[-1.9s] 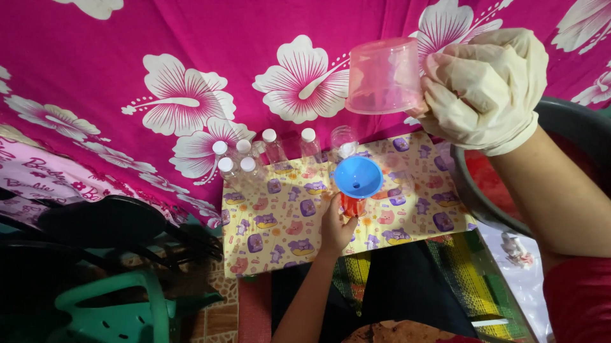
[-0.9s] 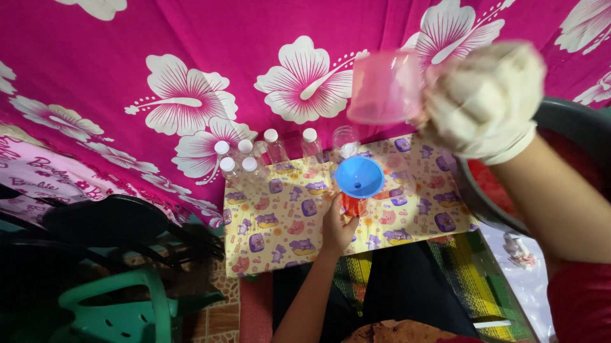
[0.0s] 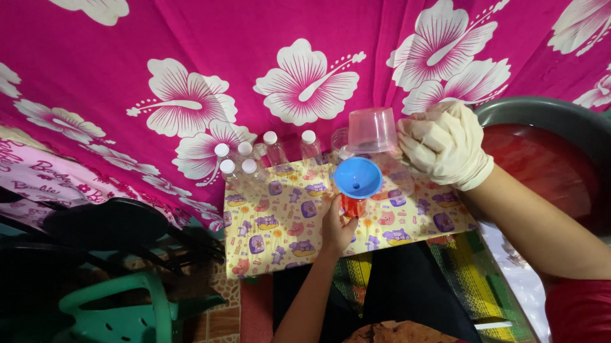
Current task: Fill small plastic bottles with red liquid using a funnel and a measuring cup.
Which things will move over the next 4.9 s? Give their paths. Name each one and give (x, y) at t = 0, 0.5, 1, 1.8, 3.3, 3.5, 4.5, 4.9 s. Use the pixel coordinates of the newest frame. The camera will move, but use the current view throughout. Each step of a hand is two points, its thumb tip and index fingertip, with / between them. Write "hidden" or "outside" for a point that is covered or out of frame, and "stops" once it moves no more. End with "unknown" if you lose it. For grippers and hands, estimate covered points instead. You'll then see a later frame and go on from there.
translucent pink measuring cup: (371, 131) (373, 129) (371, 136) (368, 141) (366, 153) (365, 156) stops
right hand: (392, 149)/(397, 130) (395, 165)/(394, 142) (392, 165)/(395, 146) (390, 168)/(398, 152) (387, 187)/(389, 169) (390, 182)/(395, 169) (388, 178)/(391, 166) (381, 174)/(385, 163)

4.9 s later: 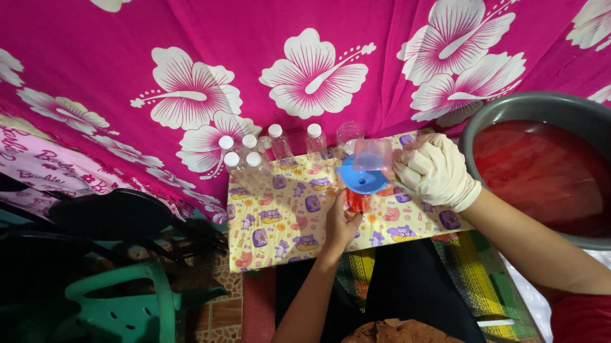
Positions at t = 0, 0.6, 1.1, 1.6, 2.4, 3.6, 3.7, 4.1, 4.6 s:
translucent pink measuring cup: (372, 155) (372, 154) (380, 144) (375, 154) (376, 156) (374, 158) (374, 158) (377, 150) (383, 151)
right hand: (387, 171)/(391, 160) (393, 180)/(395, 165) (399, 168)/(406, 157) (396, 166)/(403, 158) (390, 166)/(394, 158) (396, 180)/(398, 171) (398, 181)/(398, 170) (391, 160)/(412, 167) (399, 141)/(403, 150)

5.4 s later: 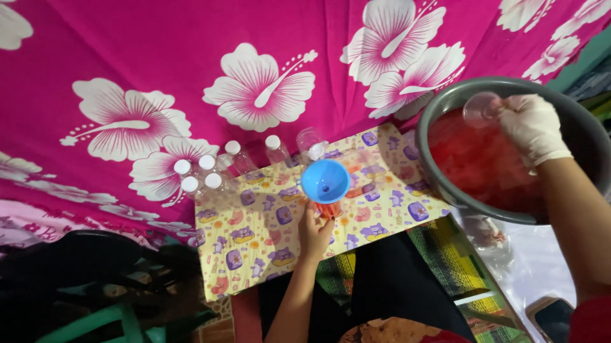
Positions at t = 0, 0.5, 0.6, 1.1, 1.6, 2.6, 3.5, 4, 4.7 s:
translucent pink measuring cup: (482, 111) (479, 113) (470, 118) (458, 135) (498, 119) (504, 119) (481, 124) (495, 121) (455, 138)
right hand: (491, 101)/(498, 111) (487, 108)/(498, 116) (452, 119)/(461, 118) (469, 126)/(472, 135) (501, 108)/(511, 119) (513, 113)/(514, 123) (490, 113)/(497, 132) (504, 112)/(514, 122) (466, 128)/(471, 141)

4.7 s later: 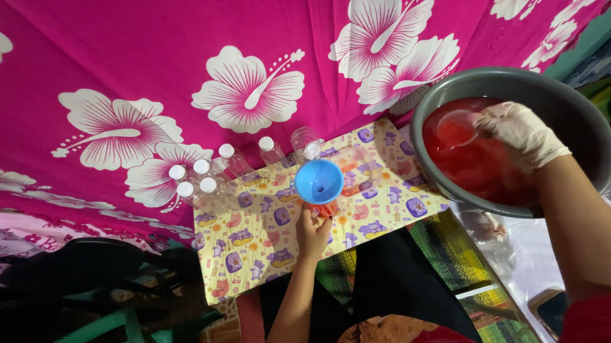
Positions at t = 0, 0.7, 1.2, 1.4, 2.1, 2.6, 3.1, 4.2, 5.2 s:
translucent pink measuring cup: (456, 129) (468, 129) (458, 127) (470, 113) (473, 113) (478, 111) (473, 113) (475, 111) (477, 109)
right hand: (467, 118)/(473, 131) (483, 126)/(473, 123) (476, 124)/(478, 131) (487, 100)/(491, 114) (494, 103)/(493, 119) (499, 101)/(499, 119) (493, 104)/(495, 121) (496, 102)/(496, 121) (498, 98)/(501, 115)

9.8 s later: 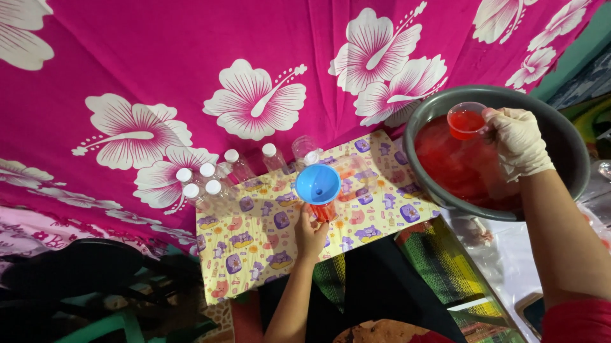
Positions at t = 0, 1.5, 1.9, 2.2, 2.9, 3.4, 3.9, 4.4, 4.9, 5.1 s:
right hand: (485, 111)/(487, 125) (492, 108)/(495, 123) (489, 107)/(493, 122) (488, 108)/(491, 122) (486, 116)/(488, 119) (489, 116)/(490, 117) (490, 114)/(493, 122) (491, 116)/(489, 115) (493, 115)/(489, 115) (494, 121)/(489, 117)

